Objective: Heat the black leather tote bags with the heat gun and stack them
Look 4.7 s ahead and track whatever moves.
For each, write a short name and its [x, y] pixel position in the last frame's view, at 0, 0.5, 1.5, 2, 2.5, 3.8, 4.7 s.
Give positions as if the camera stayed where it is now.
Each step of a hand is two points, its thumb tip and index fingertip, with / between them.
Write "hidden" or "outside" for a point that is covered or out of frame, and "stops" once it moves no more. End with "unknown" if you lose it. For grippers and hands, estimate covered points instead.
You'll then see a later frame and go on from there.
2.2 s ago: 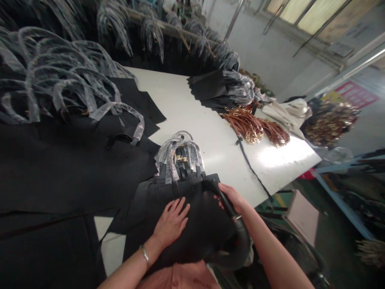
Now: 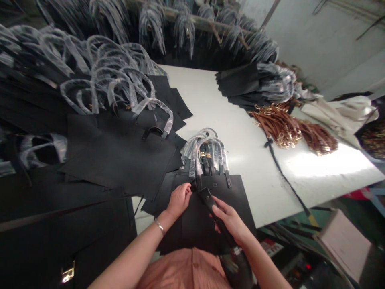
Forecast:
black heat gun with hose: [216, 214] [210, 211] [216, 204] [218, 206] [227, 208] [224, 207] [220, 204]
left hand: [191, 192]/[192, 188] [189, 192]/[191, 185] [202, 160]/[208, 158] [209, 163]/[214, 164] [203, 178]/[202, 182] [204, 195]/[205, 186] [192, 179]/[190, 174]
right hand: [212, 205]/[209, 196] [207, 201]/[206, 193] [215, 205]/[217, 193] [216, 212]/[219, 194] [226, 211]/[225, 195] [222, 205]/[218, 193] [214, 199]/[214, 186]

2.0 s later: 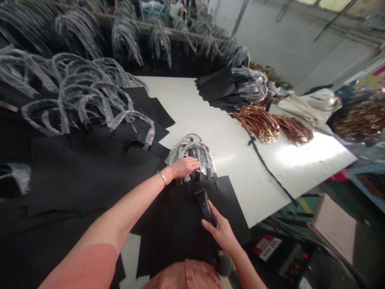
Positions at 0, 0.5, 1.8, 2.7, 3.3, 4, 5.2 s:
black heat gun with hose: [207, 214] [214, 214] [211, 215] [207, 211] [229, 202] [269, 255] [257, 238]
black leather tote bag with wrapped handle: [186, 221] [187, 222] [189, 225] [188, 225] [192, 223] [199, 219] hidden
left hand: [194, 170]/[199, 170] [188, 187]/[188, 191] [192, 204]/[192, 194] [178, 189]/[176, 184] [188, 196]/[183, 193] [183, 183]/[180, 184] unknown
right hand: [204, 220]/[208, 200] [212, 219]/[212, 201] [207, 213]/[205, 199] [200, 207]/[200, 193] [220, 188]/[222, 178] [265, 240]/[265, 229] [258, 230]/[258, 219]

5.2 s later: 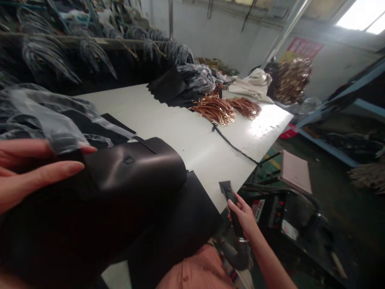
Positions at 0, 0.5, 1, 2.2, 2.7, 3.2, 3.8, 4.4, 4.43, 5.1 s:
black heat gun with hose: [232, 207] [235, 205] [200, 209] [159, 213] [200, 188] [210, 198] [210, 206] [222, 215] [222, 216] [217, 221]
black leather tote bag with wrapped handle: hidden [175, 210] [181, 205] [171, 209] [171, 209] [187, 205] [185, 211] [180, 217] stops
right hand: [228, 200]/[232, 192] [230, 199]/[235, 190] [194, 210]/[194, 196] [143, 218]/[147, 205] [192, 183]/[194, 175] [207, 196]/[208, 188] [205, 197]/[204, 191] [218, 212]/[218, 200] [218, 214]/[218, 202] [214, 217]/[213, 208]

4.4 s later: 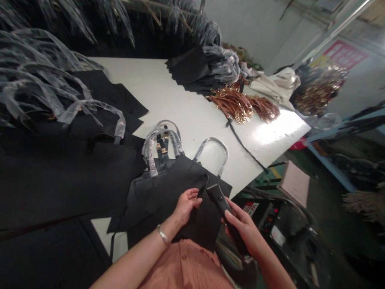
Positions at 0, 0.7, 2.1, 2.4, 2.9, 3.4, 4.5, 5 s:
black heat gun with hose: [226, 212] [221, 216] [223, 197] [219, 192] [233, 193] [225, 196] hidden hidden
black leather tote bag with wrapped handle: [185, 204] [186, 203] [187, 201] [187, 201] [187, 201] [187, 201] [170, 199] [69, 164]
left hand: [203, 200]/[198, 191] [207, 199]/[203, 189] [188, 189]/[195, 181] [188, 189]/[196, 181] [188, 188]/[196, 181] [189, 188]/[194, 181] [168, 161]/[169, 160] outside
right hand: [225, 209]/[223, 197] [221, 212]/[217, 201] [218, 185]/[215, 182] [213, 180]/[210, 179] [229, 182]/[227, 179] [224, 184]/[222, 181] unknown

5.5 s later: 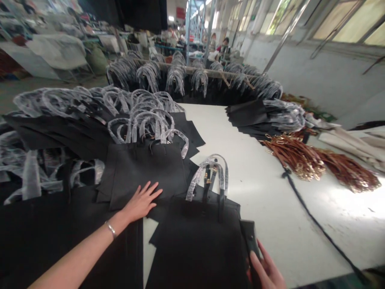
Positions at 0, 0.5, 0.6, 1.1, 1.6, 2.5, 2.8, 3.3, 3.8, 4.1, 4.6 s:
black heat gun with hose: hidden [247, 248] [244, 245] [237, 228] [260, 237] [257, 219] [269, 225] [257, 224] [241, 226] [236, 243] [233, 219]
black leather tote bag with wrapped handle: [149, 173] [157, 144] [158, 143] [162, 161] stops
left hand: [154, 203]/[164, 191] [166, 164]/[169, 157] [169, 161]/[171, 155] [208, 208]/[210, 200] [216, 231]/[220, 220] [227, 220]/[225, 208] [230, 212]/[224, 200] [223, 220]/[223, 209] [222, 240]/[226, 228] [226, 246]/[232, 243] [227, 261]/[233, 252]

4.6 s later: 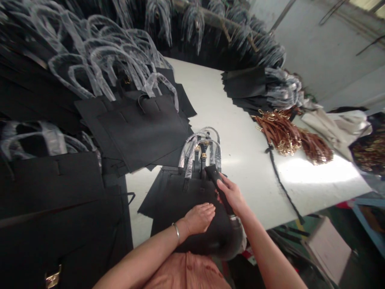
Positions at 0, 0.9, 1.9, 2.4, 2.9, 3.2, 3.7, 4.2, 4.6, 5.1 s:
black heat gun with hose: [221, 189] [193, 197] [176, 185] [174, 179] [178, 184] [223, 182] [225, 194] [224, 188] [233, 206] [217, 217]
left hand: [211, 221]/[216, 213] [210, 224]/[208, 221] [214, 222]/[220, 214] unknown
right hand: [217, 182]/[217, 174] [184, 189]/[182, 182] [169, 174]/[167, 172] [168, 170]/[170, 164] [173, 176]/[174, 169] [221, 173]/[218, 166] [223, 180]/[218, 177] [223, 180]/[222, 174] [234, 201]/[231, 193] [219, 209]/[211, 200]

